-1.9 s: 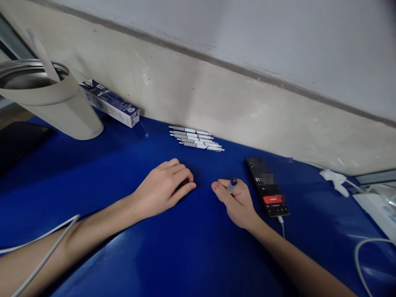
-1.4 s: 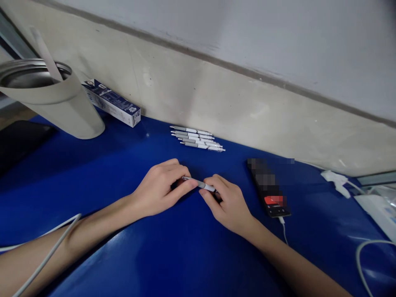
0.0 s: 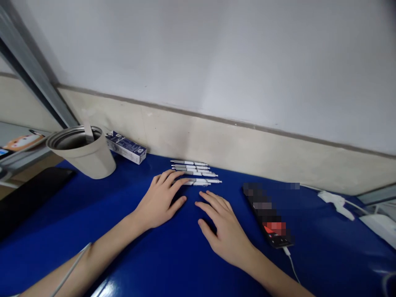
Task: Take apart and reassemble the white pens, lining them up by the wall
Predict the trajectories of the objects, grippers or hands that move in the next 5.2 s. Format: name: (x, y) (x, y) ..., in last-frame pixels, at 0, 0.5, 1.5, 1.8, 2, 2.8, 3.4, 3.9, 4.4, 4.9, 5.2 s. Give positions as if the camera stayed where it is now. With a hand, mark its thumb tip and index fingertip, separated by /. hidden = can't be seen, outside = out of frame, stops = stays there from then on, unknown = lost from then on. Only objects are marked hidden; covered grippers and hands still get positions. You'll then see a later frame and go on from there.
white pen with grey grip: (197, 182) (192, 185) (182, 173) stops
white pen with grey grip: hidden hidden (189, 167) (186, 161) (190, 165) (199, 207) (197, 209) (197, 214) (196, 212) stops
left hand: (185, 196)/(192, 181) (184, 188)/(188, 181) (181, 200)/(187, 191) (184, 201)/(189, 187) (186, 201)/(190, 188) (195, 205)/(185, 212) (193, 213)/(195, 205) (193, 215)/(196, 213) (192, 213)/(191, 213) (194, 214)/(193, 210) (191, 205)/(182, 215)
right hand: (204, 219)/(195, 204) (204, 221)/(193, 203) (195, 173)/(195, 167) (193, 163)/(193, 165) (198, 171)/(195, 171) (199, 209)/(203, 214) (199, 211)/(201, 214) (199, 214)/(201, 221) (198, 215)/(200, 218) (199, 214)/(197, 214) (196, 216)/(196, 216)

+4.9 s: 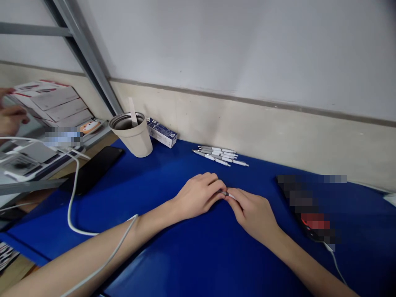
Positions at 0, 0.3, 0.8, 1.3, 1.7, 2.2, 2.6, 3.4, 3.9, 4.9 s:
white pen with grey grip: (227, 194) (224, 195) (226, 194) (230, 192) (235, 188) (229, 196) (226, 190) stops
left hand: (226, 195)/(223, 192) (222, 187)/(211, 196) (223, 190)/(216, 194) (216, 179)/(217, 183) (210, 178)/(211, 178) (219, 188)/(214, 190) (218, 187)/(216, 188) (215, 183)/(217, 184) (218, 191)/(220, 179) (218, 183)/(221, 183)
right hand: (229, 197)/(226, 197) (226, 197)/(225, 199) (228, 196)/(226, 198) (233, 194)/(229, 195) (238, 191)/(234, 193) (230, 197)/(226, 195) (232, 194)/(224, 189) stops

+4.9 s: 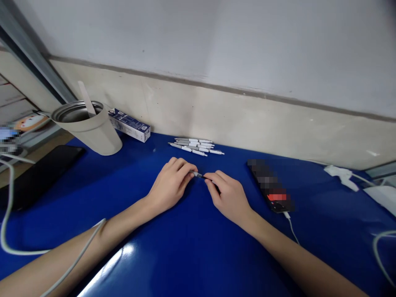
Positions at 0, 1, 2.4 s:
left hand: (193, 173)/(197, 172) (196, 180)/(192, 189) (195, 176)/(194, 180)
right hand: (209, 181)/(203, 177) (205, 187)/(203, 189) (207, 184)/(204, 185)

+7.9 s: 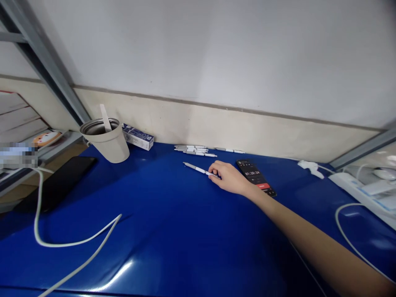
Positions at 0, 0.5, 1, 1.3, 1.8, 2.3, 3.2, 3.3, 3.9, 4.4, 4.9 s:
white pen with grey grip: (201, 170) (204, 178) (200, 175) (206, 172) (204, 177) (204, 179) (204, 178) (204, 178) (205, 177) (209, 181) (212, 177)
right hand: (212, 175)/(211, 175) (216, 184)/(215, 182) (208, 178)/(207, 180) (211, 175)/(207, 176) (207, 178)/(209, 184) (206, 180)/(208, 185) (207, 179)/(207, 182) (207, 179)/(207, 183) (209, 178)/(202, 174) (209, 182)/(208, 186) (211, 177)/(210, 180)

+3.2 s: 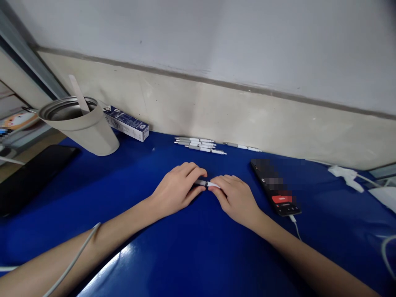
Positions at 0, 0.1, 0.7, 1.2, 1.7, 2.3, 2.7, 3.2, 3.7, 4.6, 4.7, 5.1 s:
white pen with grey grip: (208, 184) (208, 184) (209, 182) (215, 190) (219, 183) (224, 177) (223, 178) (216, 178) (214, 179) (210, 179) stops
left hand: (205, 185)/(204, 179) (204, 183)/(203, 182) (200, 176)/(198, 180) (207, 190)/(205, 187) (193, 174)/(192, 174) (195, 175)/(191, 171) (192, 170)/(194, 173) (187, 167)/(192, 168) (192, 169)/(194, 170) (193, 177)/(201, 171) (191, 175)/(201, 173) (195, 178)/(204, 175)
right hand: (212, 185)/(211, 188) (212, 185)/(211, 188) (215, 185)/(206, 178) (214, 191)/(213, 195) (218, 184)/(216, 186) (222, 178)/(222, 183) (221, 178)/(218, 180) (219, 181)/(214, 180) (218, 183)/(213, 182) (216, 184)/(208, 177) stops

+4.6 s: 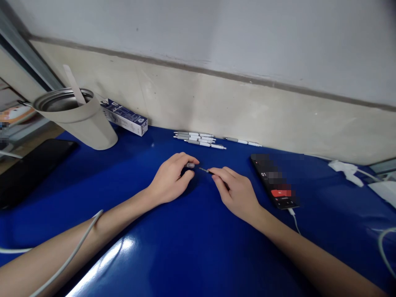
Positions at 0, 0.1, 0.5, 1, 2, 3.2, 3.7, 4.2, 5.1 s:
white pen with grey grip: (209, 172) (209, 173) (208, 173) (209, 177) (209, 182) (209, 179) (209, 177) (209, 177) (226, 164)
left hand: (192, 171)/(201, 165) (191, 169)/(201, 166) (194, 171)/(203, 169) (198, 177)/(210, 164) (205, 181)/(200, 181) (205, 178)/(201, 174) (203, 175)/(200, 172) (201, 171)/(198, 174) (202, 175)/(200, 162)
right hand: (216, 178)/(208, 171) (215, 178)/(207, 171) (215, 179)/(207, 172) (214, 182)/(207, 174) (211, 184)/(206, 183) (212, 183)/(208, 179) (213, 182)/(209, 178) (213, 181)/(209, 177) (225, 170)/(221, 172)

